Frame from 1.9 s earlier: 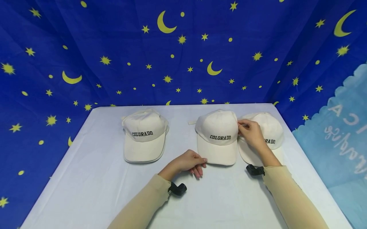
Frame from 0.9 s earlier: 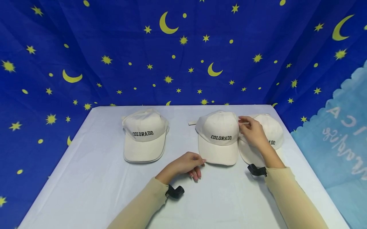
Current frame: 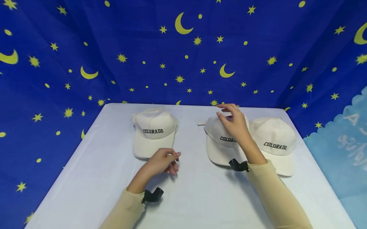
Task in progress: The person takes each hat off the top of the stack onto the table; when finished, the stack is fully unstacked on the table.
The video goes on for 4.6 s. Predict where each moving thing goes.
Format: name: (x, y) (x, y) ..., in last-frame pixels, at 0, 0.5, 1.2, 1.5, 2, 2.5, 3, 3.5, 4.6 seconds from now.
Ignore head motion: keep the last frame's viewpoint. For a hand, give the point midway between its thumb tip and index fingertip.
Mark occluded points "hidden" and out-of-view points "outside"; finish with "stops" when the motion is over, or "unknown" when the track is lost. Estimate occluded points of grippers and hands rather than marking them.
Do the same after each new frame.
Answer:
white COLORADO baseball cap: (154, 132) (154, 132) (154, 132) (154, 132) (154, 132) (150, 133) (145, 134) (144, 133) (140, 126)
left hand: (178, 158) (150, 155) (136, 159) (134, 158) (135, 159) (135, 160) (130, 161) (128, 160) (126, 155)
right hand: (216, 110) (190, 112) (172, 115) (170, 115) (167, 118) (162, 120) (157, 121) (156, 121) (154, 112)

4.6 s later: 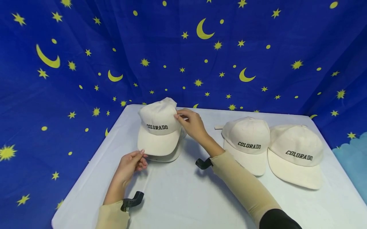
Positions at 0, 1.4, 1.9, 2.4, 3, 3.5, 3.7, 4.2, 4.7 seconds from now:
white COLORADO baseball cap: (159, 127) (177, 123) (188, 125) (198, 128) (202, 131) (203, 135) (204, 136) stops
left hand: (145, 154) (160, 149) (171, 150) (183, 154) (187, 157) (190, 160) (191, 163) (191, 164) (192, 166)
right hand: (173, 114) (197, 111) (208, 113) (218, 115) (221, 118) (222, 122) (222, 123) (222, 125) (222, 126)

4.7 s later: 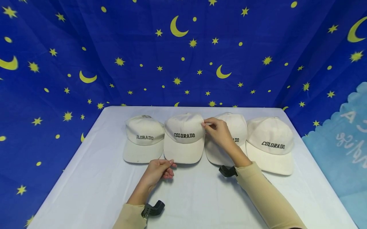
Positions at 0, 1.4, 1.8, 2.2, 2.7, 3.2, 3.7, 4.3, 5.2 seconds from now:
white COLORADO baseball cap: (144, 138) (144, 138) (144, 138) (144, 138) (144, 138) (144, 138) (144, 138) (144, 138) (136, 139)
left hand: (173, 164) (174, 166) (174, 167) (174, 167) (175, 167) (162, 156) (141, 149) (141, 158) (136, 162)
right hand: (201, 123) (200, 126) (200, 127) (200, 127) (200, 125) (200, 116) (171, 120) (151, 134) (144, 136)

